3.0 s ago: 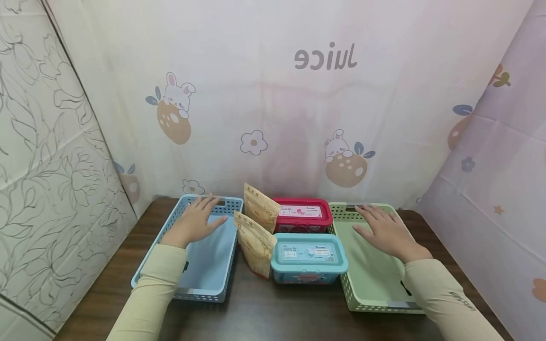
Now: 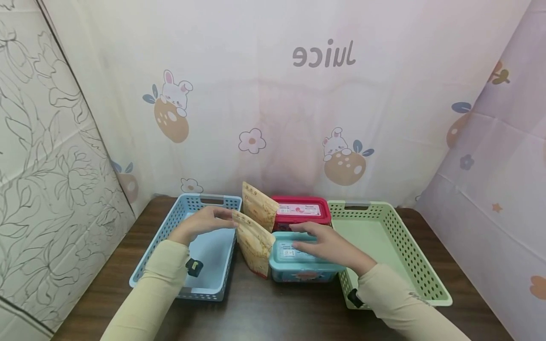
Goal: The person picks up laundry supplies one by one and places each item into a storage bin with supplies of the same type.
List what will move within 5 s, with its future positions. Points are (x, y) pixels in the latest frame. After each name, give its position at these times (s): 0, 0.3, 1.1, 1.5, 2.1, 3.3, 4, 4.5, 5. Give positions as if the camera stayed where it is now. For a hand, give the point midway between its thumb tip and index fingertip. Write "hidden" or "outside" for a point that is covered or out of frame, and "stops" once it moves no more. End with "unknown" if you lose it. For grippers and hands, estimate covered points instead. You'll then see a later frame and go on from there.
yellow stand-up pouch: (254, 243) (254, 243) (254, 243) (254, 243) (255, 243) (254, 239) (254, 233) (254, 226) (254, 222)
left hand: (243, 220) (244, 222) (245, 224) (245, 223) (245, 223) (246, 219) (244, 212) (245, 206) (244, 200)
right hand: (299, 239) (290, 242) (275, 253) (274, 257) (273, 254) (273, 252) (273, 245) (274, 240) (274, 233)

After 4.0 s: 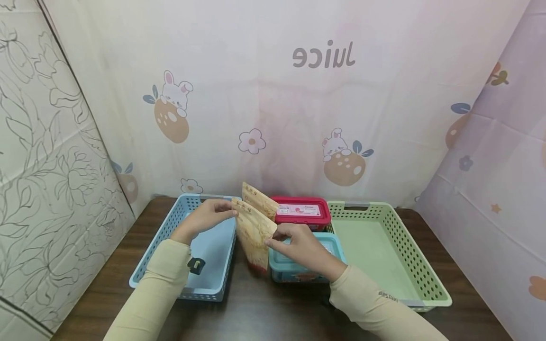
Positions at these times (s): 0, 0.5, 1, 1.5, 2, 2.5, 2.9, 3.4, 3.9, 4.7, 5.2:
yellow stand-up pouch: (254, 233) (254, 226) (254, 223) (254, 220) (254, 218) (253, 216) (253, 215) (253, 217) (253, 217) (248, 215) (237, 213)
left hand: (244, 212) (245, 206) (244, 201) (243, 198) (243, 197) (240, 196) (238, 199) (238, 202) (238, 203) (231, 202) (219, 200)
right hand: (273, 246) (274, 240) (274, 233) (273, 230) (274, 228) (280, 220) (284, 211) (285, 209) (286, 206) (283, 201) (271, 199)

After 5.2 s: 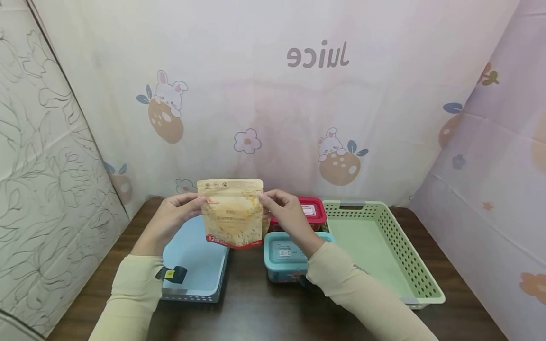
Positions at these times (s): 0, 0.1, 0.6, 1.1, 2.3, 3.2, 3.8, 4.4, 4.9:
yellow stand-up pouch: (232, 213) (230, 213) (220, 215) (208, 213) (197, 204) (195, 210) (197, 213) stops
left hand: (214, 200) (212, 200) (201, 201) (188, 199) (177, 191) (175, 199) (180, 203) stops
right hand: (266, 199) (264, 199) (254, 202) (241, 201) (228, 193) (223, 199) (224, 206) stops

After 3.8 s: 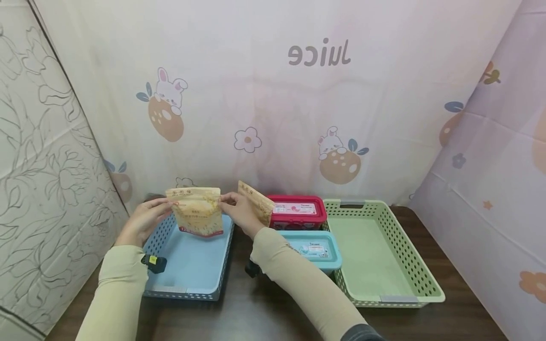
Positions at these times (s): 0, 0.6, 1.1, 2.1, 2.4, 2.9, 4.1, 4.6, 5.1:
left hand: (180, 202) (180, 204) (181, 205) (183, 206) (184, 205) (179, 203) (175, 193) (176, 192) (185, 195)

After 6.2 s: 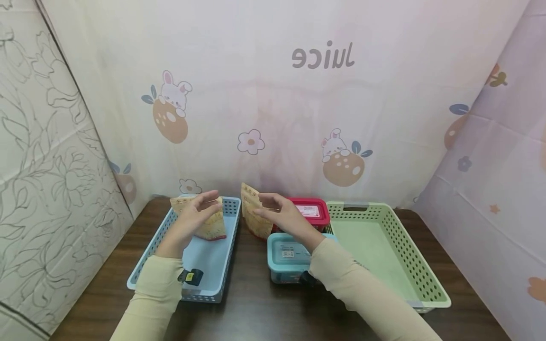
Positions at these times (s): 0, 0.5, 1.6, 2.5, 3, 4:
left hand: (226, 199) (238, 199) (251, 201) (254, 200) stops
right hand: (265, 204) (276, 207) (288, 210) (282, 214) stops

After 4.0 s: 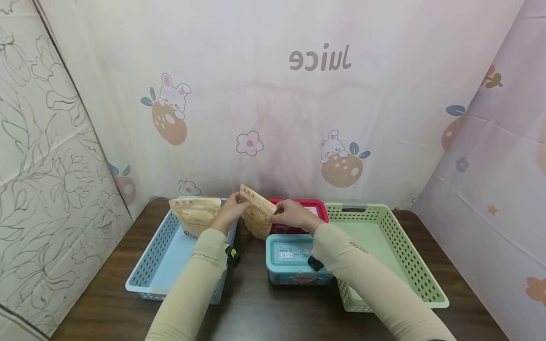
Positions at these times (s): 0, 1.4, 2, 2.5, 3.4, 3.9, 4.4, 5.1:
yellow stand-up pouch: (258, 212) (257, 209) (259, 203) (258, 199) (259, 195) (261, 193) (264, 194) (265, 196)
left hand: (254, 198) (253, 193) (253, 184) (252, 178) (252, 173) (251, 173) (250, 175) (250, 181)
right hand: (278, 219) (277, 215) (279, 208) (280, 201) (281, 195) (286, 191) (294, 191) (297, 185)

